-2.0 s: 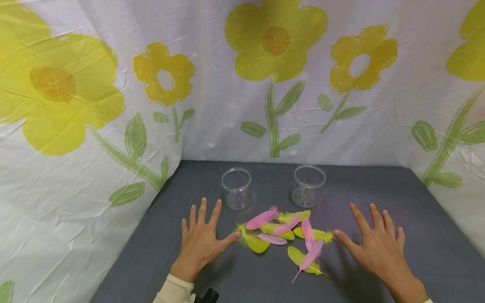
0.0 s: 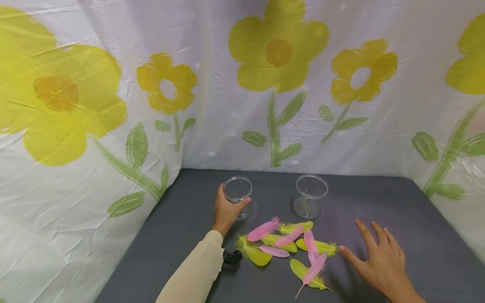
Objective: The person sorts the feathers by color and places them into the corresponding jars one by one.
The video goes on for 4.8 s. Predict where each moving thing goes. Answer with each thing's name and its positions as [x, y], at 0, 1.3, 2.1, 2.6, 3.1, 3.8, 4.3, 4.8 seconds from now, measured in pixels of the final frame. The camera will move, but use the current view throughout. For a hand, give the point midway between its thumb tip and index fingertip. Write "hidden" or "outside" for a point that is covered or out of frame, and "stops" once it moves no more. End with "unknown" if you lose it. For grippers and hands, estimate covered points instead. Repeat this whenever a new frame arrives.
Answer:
clear plastic jar: [239, 198] [209, 230] [210, 233] stops
pink feather with long quill: [314, 270] [314, 270] [313, 272] [316, 251] [285, 208] [226, 212] [211, 231] [215, 230]
left hand: [230, 190] [202, 223] [203, 228] unknown
right hand: [343, 233] [336, 231] [317, 252] [324, 231] [296, 192] [234, 194] [212, 213] [213, 215]

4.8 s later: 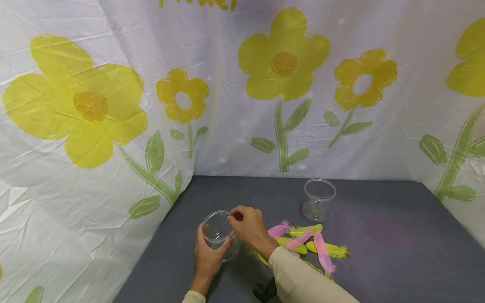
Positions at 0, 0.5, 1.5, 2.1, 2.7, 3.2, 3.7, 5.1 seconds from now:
pink feather: [299, 241] [299, 241] [299, 241] [299, 241] [293, 218] [261, 203] [235, 215] [227, 235]
right hand: [225, 215] [263, 183] [305, 214] [303, 226] [296, 201] [268, 185] [241, 197] [227, 210]

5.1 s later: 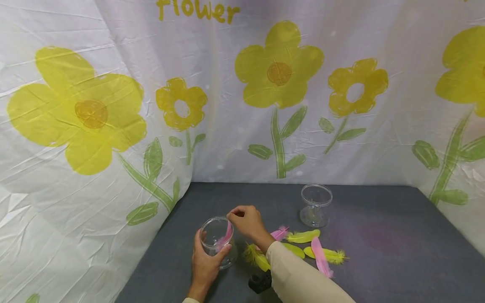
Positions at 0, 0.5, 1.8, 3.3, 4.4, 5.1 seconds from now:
pink feather: [320, 256] hidden [321, 258] [308, 220] [231, 217] [222, 236]
right hand: [224, 215] [258, 203] [310, 229] [312, 203] [238, 199] [223, 218]

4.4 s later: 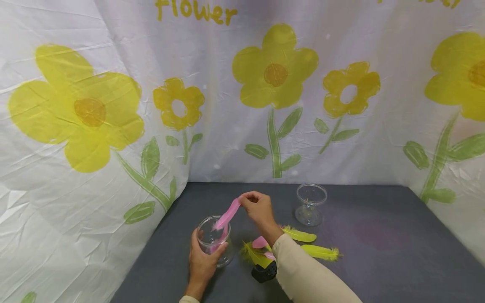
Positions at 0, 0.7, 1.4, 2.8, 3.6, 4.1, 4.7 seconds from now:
pink feather: [228, 215] [219, 233] [222, 238] stops
broad pink feather: [261, 242] [261, 242] [261, 242] [261, 242] [266, 237] [267, 232] [267, 233]
yellow feather: [301, 236] [301, 236] [301, 236] [301, 236] [301, 236] [292, 228] [291, 226]
right hand: [235, 198] [220, 217] [238, 201] [281, 220] [279, 220] [278, 212] [279, 215]

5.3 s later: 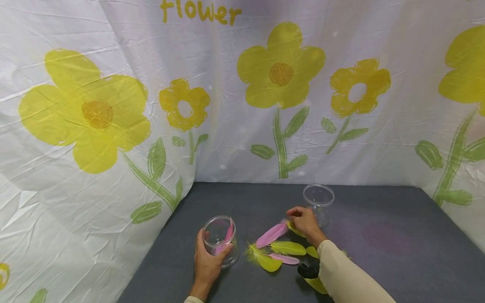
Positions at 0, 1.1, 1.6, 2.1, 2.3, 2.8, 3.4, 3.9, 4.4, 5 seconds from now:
broad pink feather: [271, 235] [271, 220] [256, 205] [231, 215] [227, 221] [222, 235] [223, 239] stops
right hand: [285, 216] [284, 204] [273, 187] [245, 190] [239, 197] [228, 210] [227, 214] [257, 202] [289, 202] [296, 238]

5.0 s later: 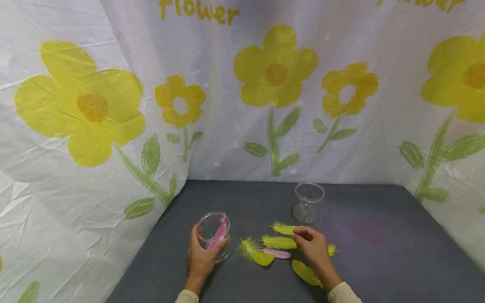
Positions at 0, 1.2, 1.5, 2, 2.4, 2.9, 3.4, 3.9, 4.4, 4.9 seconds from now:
clear plastic jar: [214, 237] [215, 237] [215, 237] [215, 236] [214, 236] [215, 236] [215, 236] [215, 236] [214, 235] [217, 222]
broad pink feather: [218, 234] [219, 234] [218, 235] [219, 234] [218, 234] [218, 233] [218, 235] [218, 234] [217, 232] [220, 220]
small pale pink feather: [277, 253] [276, 255] [277, 249] [291, 235] [275, 216] [238, 196] [216, 213] [219, 228] hidden hidden
left hand: [208, 230] [208, 231] [208, 231] [208, 231] [208, 231] [208, 230] [207, 230] [207, 230] [207, 228] [210, 218]
right hand: [288, 233] [281, 251] [284, 242] [289, 220] [278, 202] [245, 181] [218, 196] [217, 211] [228, 210] [249, 207]

